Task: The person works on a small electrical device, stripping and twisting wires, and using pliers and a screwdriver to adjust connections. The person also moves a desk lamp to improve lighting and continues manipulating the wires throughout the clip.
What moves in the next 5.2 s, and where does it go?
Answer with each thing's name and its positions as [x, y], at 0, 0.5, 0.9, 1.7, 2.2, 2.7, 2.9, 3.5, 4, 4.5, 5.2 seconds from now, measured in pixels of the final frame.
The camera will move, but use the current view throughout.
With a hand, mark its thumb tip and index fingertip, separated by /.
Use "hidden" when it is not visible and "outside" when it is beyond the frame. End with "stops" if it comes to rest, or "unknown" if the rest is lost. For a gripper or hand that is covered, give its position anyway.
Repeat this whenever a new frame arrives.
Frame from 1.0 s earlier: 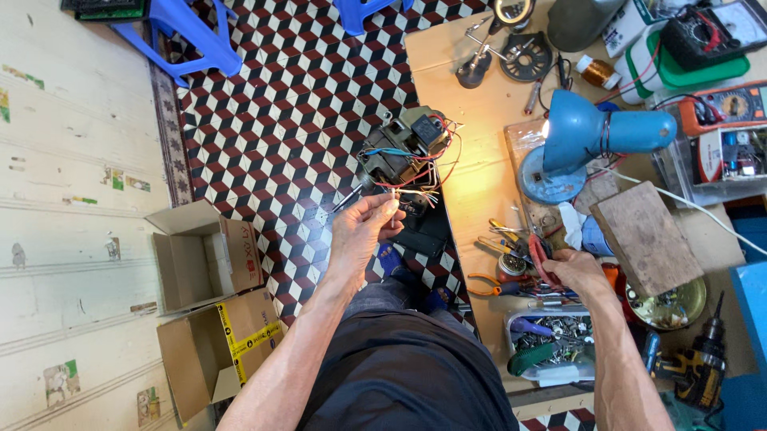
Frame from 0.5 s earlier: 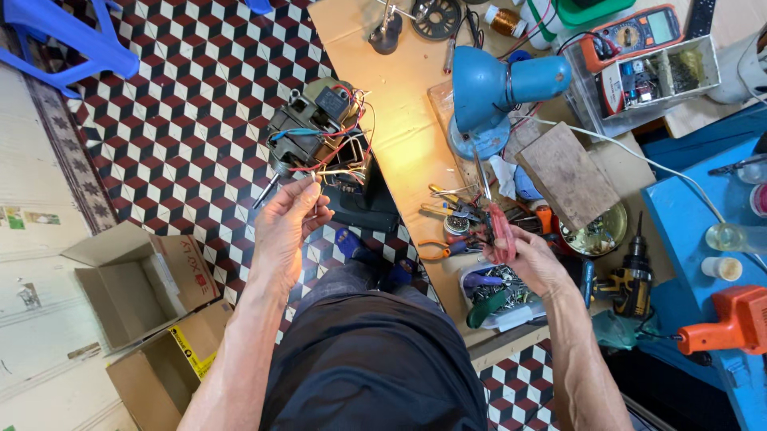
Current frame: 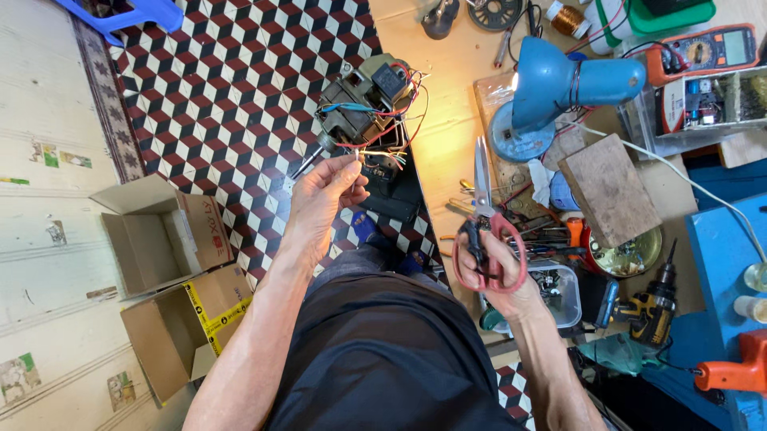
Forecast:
red-handled scissors: [485, 224] [428, 219] [421, 204] [412, 191] [413, 186] [433, 228] [494, 240] [529, 226] stops
bundle of multicolored motor wires: [378, 153] [377, 147] [375, 144] [370, 141] [370, 141] [374, 156] [374, 156] [374, 156] [379, 158] [377, 166] [373, 173]
left hand: [353, 166]/[360, 162] [356, 158]/[362, 157] [353, 157]/[360, 157] [353, 158]/[358, 159] [352, 160]/[357, 158] [360, 198]/[365, 200] [442, 220]/[447, 210] [337, 167]/[339, 163] [378, 173]/[383, 178] [381, 184]/[382, 182] [364, 185]/[368, 188]
right hand: [486, 239]/[461, 245] [430, 239]/[425, 243] [428, 221]/[418, 224] [421, 210]/[408, 203] [417, 214]/[417, 204] [438, 252]/[458, 253] [475, 238]/[499, 253] [469, 224]/[482, 214] [397, 177]/[389, 164] [400, 179]/[398, 176] [397, 191]/[391, 189]

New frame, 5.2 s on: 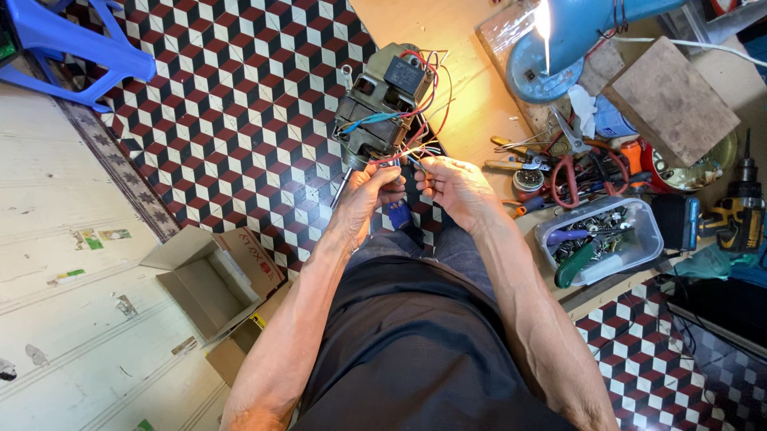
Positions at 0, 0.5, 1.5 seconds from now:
right hand: [428, 163]/[421, 163] [430, 166]/[422, 163] [413, 186]/[412, 185]

